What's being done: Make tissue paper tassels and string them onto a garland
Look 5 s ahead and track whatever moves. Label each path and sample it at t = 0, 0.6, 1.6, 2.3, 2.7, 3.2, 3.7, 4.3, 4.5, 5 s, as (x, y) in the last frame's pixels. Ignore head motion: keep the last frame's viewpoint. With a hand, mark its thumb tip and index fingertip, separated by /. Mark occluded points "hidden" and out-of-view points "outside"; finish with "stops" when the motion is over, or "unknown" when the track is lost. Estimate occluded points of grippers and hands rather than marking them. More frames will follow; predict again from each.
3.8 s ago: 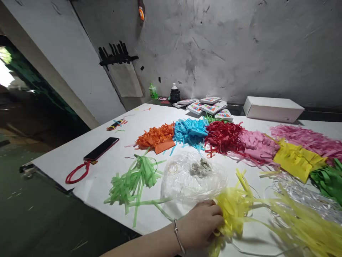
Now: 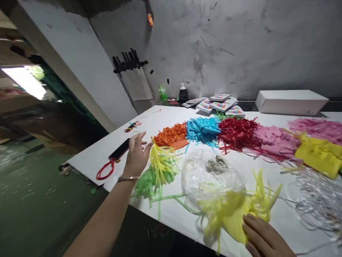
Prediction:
yellow fringed tissue sheet: (238, 212) (260, 217) (254, 220) (263, 231) (258, 224) (255, 221) (256, 224) (254, 224) (248, 222) (249, 226)
left hand: (153, 143)/(148, 137) (254, 235)/(261, 238) (249, 235)/(255, 244) (246, 234)/(250, 242) (241, 221)/(242, 233) (237, 209)/(235, 213) (251, 226)/(251, 233) (235, 214)/(234, 219) (234, 214)/(234, 216) (240, 226)/(240, 230)
right hand: (249, 242)/(244, 226) outside/(271, 245) outside/(267, 241) outside/(320, 232) (284, 243)/(276, 239) (273, 235)/(262, 228) (271, 235)/(261, 237) (275, 224)/(267, 220) (265, 230)/(258, 235) (268, 232)/(260, 236)

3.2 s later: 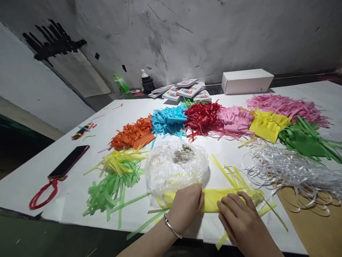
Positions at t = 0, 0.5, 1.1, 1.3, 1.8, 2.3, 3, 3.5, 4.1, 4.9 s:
yellow fringed tissue sheet: (214, 200) (213, 204) (213, 203) (208, 203) (209, 206) (212, 206) (204, 205) (203, 204) (209, 207) (208, 203)
left hand: (200, 193)/(200, 197) (209, 207)/(210, 213) (198, 199)/(198, 203) (197, 199)/(198, 201) (202, 208)/(201, 213) (200, 205)/(202, 209) (202, 204)/(203, 210) (193, 203)/(195, 209) (200, 204)/(200, 208) (207, 205)/(207, 206)
right hand: (225, 209)/(217, 206) (223, 209)/(217, 213) (228, 198)/(223, 196) (220, 206)/(215, 212) (222, 207)/(217, 212) (227, 201)/(222, 204) (209, 204)/(207, 213) (208, 208)/(208, 211) (225, 208)/(218, 212) (216, 207)/(208, 206)

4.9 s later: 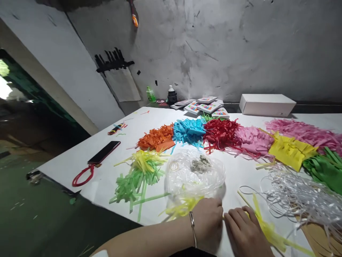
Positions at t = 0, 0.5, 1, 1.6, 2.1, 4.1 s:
yellow fringed tissue sheet: (223, 217) (220, 221) (200, 204) (201, 198) (197, 207) (146, 167)
left hand: (222, 220)/(221, 221) (217, 218)/(214, 219) (188, 182)/(187, 189) (183, 168)/(184, 171) (191, 178)/(193, 185) (127, 148)/(130, 144)

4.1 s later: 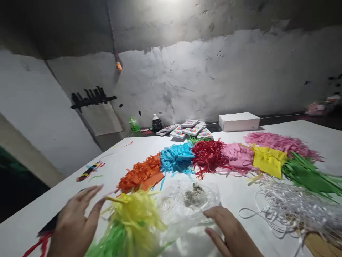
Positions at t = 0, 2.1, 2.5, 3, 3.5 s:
stack of pink fringed tissue: hidden (218, 251) outside outside outside
left hand: (110, 199)/(113, 191) (180, 228)/(182, 215) (221, 244)/(224, 230) outside/(234, 241) outside/(239, 247)

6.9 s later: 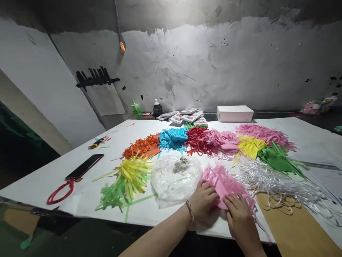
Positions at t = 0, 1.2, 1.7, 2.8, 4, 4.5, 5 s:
left hand: (219, 212)/(219, 202) (215, 201)/(216, 201) (217, 200)/(215, 201) (219, 206)/(219, 200) (213, 201)/(217, 205) stops

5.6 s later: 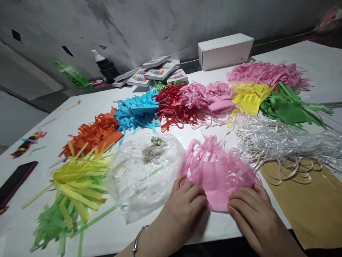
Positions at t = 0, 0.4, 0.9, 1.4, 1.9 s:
pink fringed tissue sheet: (218, 177) (217, 177) (217, 179) (212, 180) (214, 189)
left hand: (203, 204)/(209, 207) (200, 200)/(207, 206) (209, 211)/(206, 204) (189, 195)/(195, 201) (184, 219)/(197, 195)
right hand: (233, 206)/(228, 211) (230, 205)/(225, 209) (232, 211)/(217, 204) (236, 208)/(219, 201) (246, 214)/(227, 208)

